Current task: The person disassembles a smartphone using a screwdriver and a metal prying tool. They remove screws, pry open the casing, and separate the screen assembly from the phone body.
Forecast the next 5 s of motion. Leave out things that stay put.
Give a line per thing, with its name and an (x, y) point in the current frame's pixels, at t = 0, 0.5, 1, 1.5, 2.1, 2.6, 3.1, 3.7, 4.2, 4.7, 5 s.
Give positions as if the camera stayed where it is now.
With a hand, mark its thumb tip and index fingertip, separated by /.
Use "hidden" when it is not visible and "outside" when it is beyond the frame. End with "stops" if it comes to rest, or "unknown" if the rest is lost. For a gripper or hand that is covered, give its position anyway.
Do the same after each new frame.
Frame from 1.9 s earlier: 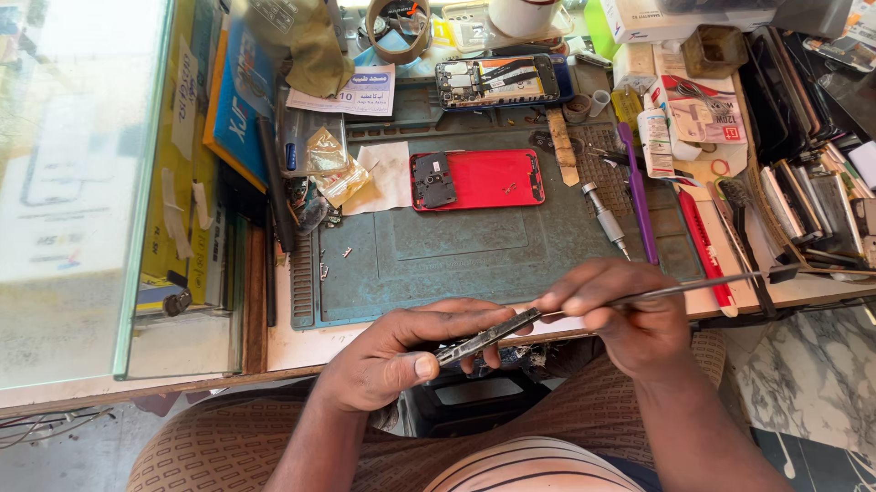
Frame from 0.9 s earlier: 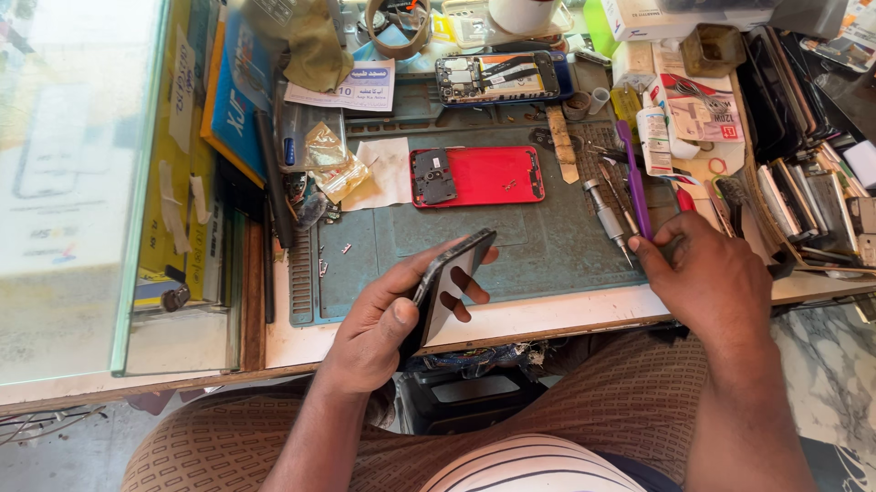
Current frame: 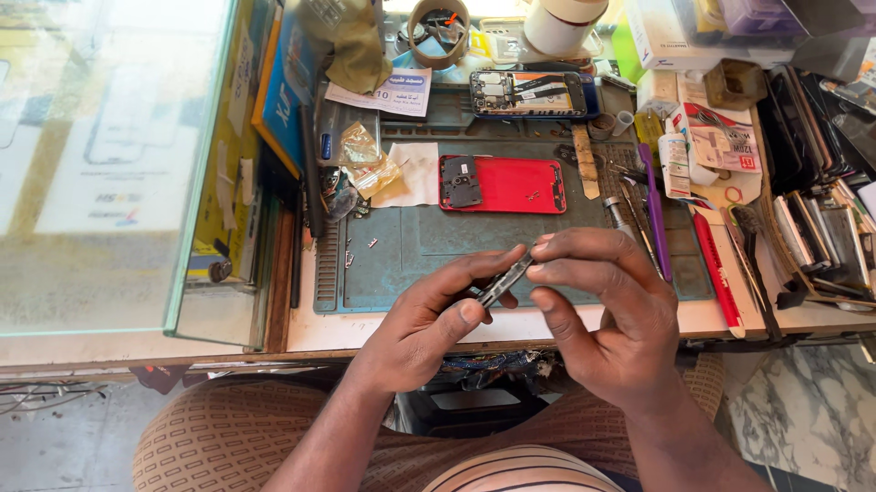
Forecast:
black smartphone: (504, 283) (508, 294) (497, 277) (495, 329) (452, 278) (551, 247) (481, 245) stops
small flat prying pick: (341, 201) (341, 201) (341, 201) (341, 201) (451, 175) (648, 222) (541, 233) (535, 230) (537, 228) (532, 228) (527, 230)
left hand: (475, 305)/(507, 257) (486, 322)/(515, 270) (465, 308)/(502, 255) (439, 340)/(520, 299) (412, 293)/(476, 241) (544, 287)/(560, 217) (453, 274)/(489, 219) (451, 269)/(488, 222) stops
right hand: (529, 295)/(536, 274) (545, 290)/(540, 282) (577, 265)/(580, 249) (368, 222)/(357, 202) (445, 190)/(453, 175) (634, 229)/(653, 217) (557, 240)/(573, 237) (546, 238)/(565, 234) (548, 233)/(567, 229) (543, 230)/(559, 228) (542, 233)/(549, 236)

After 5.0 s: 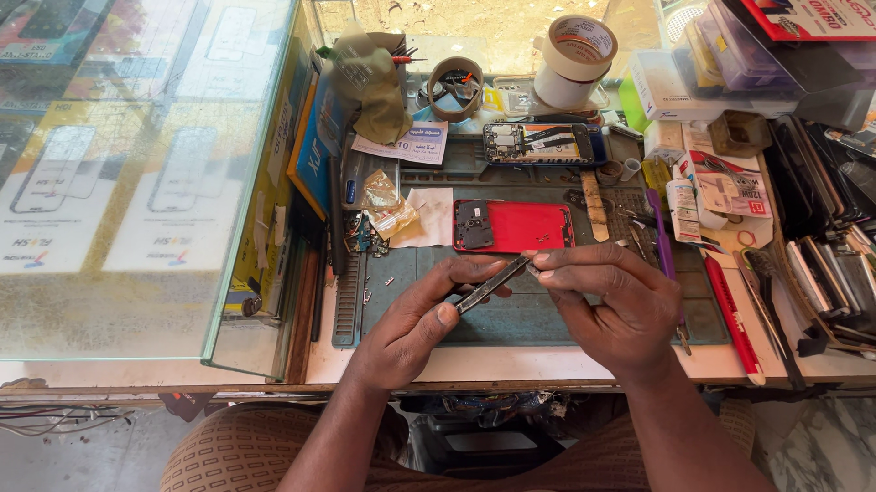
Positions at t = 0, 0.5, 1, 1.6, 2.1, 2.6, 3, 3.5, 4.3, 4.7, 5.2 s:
black smartphone: (491, 284) (487, 284) (492, 285) (502, 293) (496, 293) (495, 292) (492, 286) (493, 285) (501, 306) (497, 300) (503, 297)
left hand: (456, 310)/(497, 269) (450, 308)/(495, 269) (452, 309)/(497, 271) (462, 315)/(504, 278) (455, 311)/(501, 274) (454, 312)/(502, 272) (450, 309)/(498, 266) (453, 310)/(498, 264) (519, 364)/(500, 268) (496, 327)/(512, 253) (516, 329)/(524, 264)
right hand: (545, 275)/(550, 279) (542, 269)/(553, 275) (544, 275)/(546, 271) (559, 276)/(555, 276) (556, 273)/(546, 275) (555, 270)/(547, 270) (556, 262)/(542, 266) (558, 260)/(541, 264) (549, 277)/(532, 266) (556, 273)/(542, 279) (560, 273)/(543, 271)

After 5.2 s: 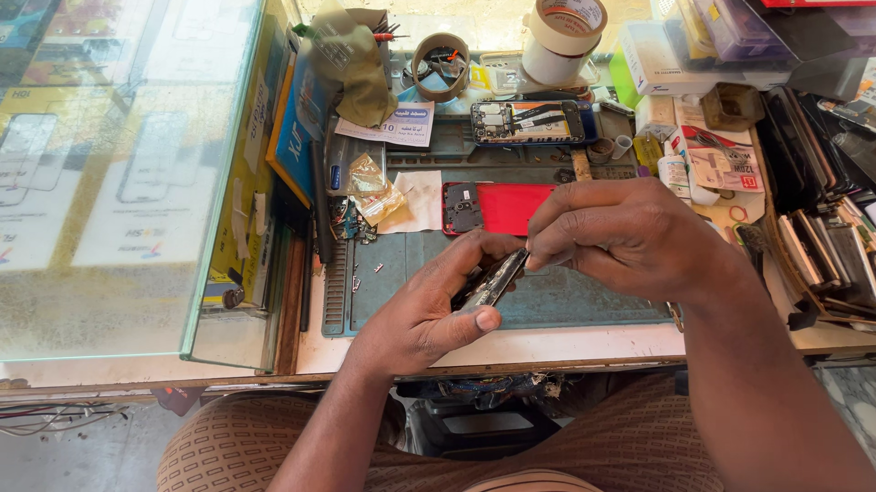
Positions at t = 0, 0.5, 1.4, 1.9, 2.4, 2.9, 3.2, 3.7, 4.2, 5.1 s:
black smartphone: (494, 283) (492, 287) (498, 298) (500, 298) (502, 291) (504, 290) (504, 290) (487, 282) (470, 270) (461, 282)
small flat prying pick: (534, 258) (542, 266) (546, 279) (590, 252) stops
perforated metal tweezers: (755, 286) (755, 286) (755, 286) (755, 286) (755, 286) (755, 286) (751, 277) (753, 247) (640, 251) (583, 307)
left hand: (508, 316)/(515, 249) (503, 330)/(517, 254) (511, 347)/(521, 261) (508, 347)/(522, 266) (507, 336)/(522, 263) (508, 335)/(524, 262) (509, 337)/(522, 263) (483, 328)/(510, 258) (449, 313)/(495, 244) (439, 332)/(489, 251)
right hand: (552, 257)/(535, 255) (554, 276)/(530, 259) (555, 288)/(543, 269) (601, 263)/(599, 235) (713, 255)/(714, 234) (759, 287)/(771, 267) (743, 296)/(765, 304) (743, 286)/(755, 295) (572, 268)/(590, 226) (525, 303)/(539, 284)

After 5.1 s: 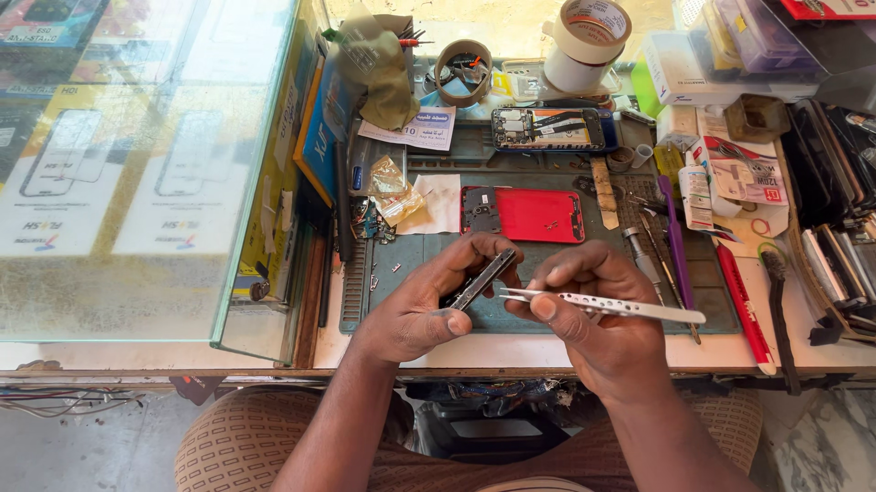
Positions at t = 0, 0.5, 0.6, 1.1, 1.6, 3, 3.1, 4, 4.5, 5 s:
black smartphone: (482, 280) (489, 282) (489, 282) (491, 288) (494, 300) (501, 301) (506, 300) (505, 293) (501, 287) (504, 282)
perforated metal tweezers: (605, 305) (607, 312) (607, 313) (619, 301) (610, 270) (558, 344) (567, 340) (559, 321) (541, 326) (532, 331)
left hand: (460, 326)/(508, 251) (469, 327)/(515, 254) (470, 331)/(516, 255) (478, 338)/(517, 253) (483, 345)/(522, 267) (486, 354)/(531, 270) (495, 355)/(532, 263) (494, 366)/(529, 246) (486, 349)/(524, 242) (499, 327)/(523, 242)
right hand: (544, 303)/(558, 285) (536, 305)/(544, 291) (533, 304)/(541, 293) (531, 304)/(541, 294) (537, 306)/(529, 289) (525, 358)/(506, 318) (522, 355)/(517, 315) (550, 330)/(556, 295) (519, 335)/(514, 307) (502, 331)/(506, 313)

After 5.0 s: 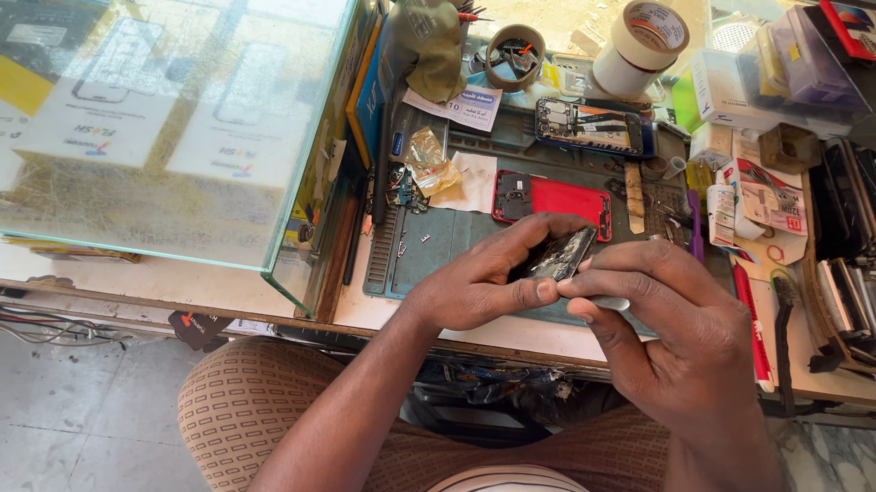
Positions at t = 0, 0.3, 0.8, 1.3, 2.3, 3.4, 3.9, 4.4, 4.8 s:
perforated metal tweezers: (602, 301) (607, 308) (613, 307) (780, 289) (604, 241) (593, 230) hidden hidden hidden
left hand: (558, 297)/(577, 223) (560, 293)/(577, 220) (563, 295)/(574, 216) (570, 301)/(578, 217) (567, 302)/(580, 222) (549, 287)/(568, 217) (541, 287)/(570, 231) (532, 281)/(566, 221) (519, 277)/(563, 226)
right hand: (569, 298)/(577, 280) (567, 304)/(577, 285) (571, 307)/(579, 287) (786, 275)/(730, 258) (658, 254)/(621, 216) (602, 243)/(590, 221) (594, 254)/(597, 251) (572, 266)/(554, 242) (549, 278)/(525, 272)

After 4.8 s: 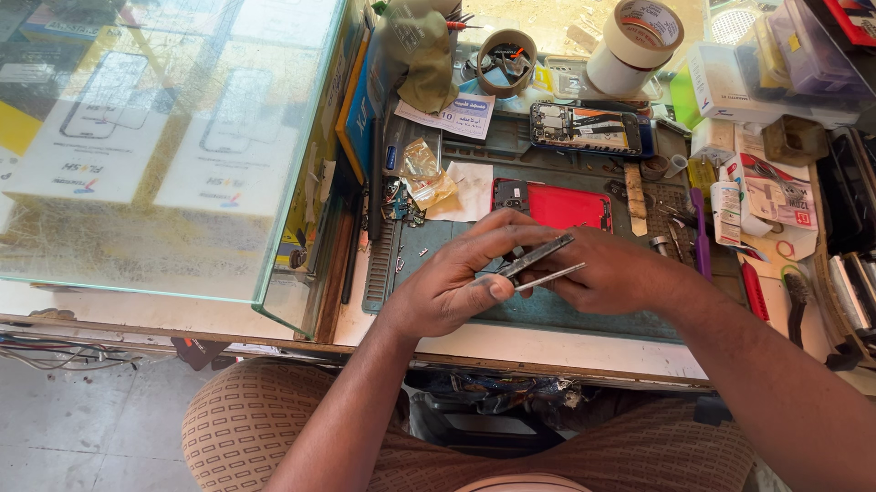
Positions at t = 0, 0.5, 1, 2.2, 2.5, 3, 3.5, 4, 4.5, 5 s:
black smartphone: (537, 260) (501, 218) (489, 241) (493, 234) (492, 232) (479, 242) (514, 250) (521, 261) (525, 263) (515, 263)
perforated metal tweezers: hidden (565, 254) (536, 318) (521, 326) (517, 317) (561, 344) (556, 273) (566, 311) stops
left hand: (505, 293)/(552, 235) (493, 250)/(519, 186) (519, 226)/(495, 186) (528, 238)/(472, 186) (526, 236)/(465, 185) (503, 250)/(463, 186) (535, 292)/(509, 202) (530, 295)/(510, 207) (538, 303)/(522, 206) (523, 304)/(517, 197)
right hand: (546, 284)/(521, 280) (568, 268)/(564, 255) (520, 325)/(521, 311) (520, 341)/(523, 328) (531, 345)/(524, 306) (540, 344)/(532, 331) (503, 333)/(522, 231) (518, 330)/(535, 230) (523, 337)/(543, 239) (515, 336)/(538, 241)

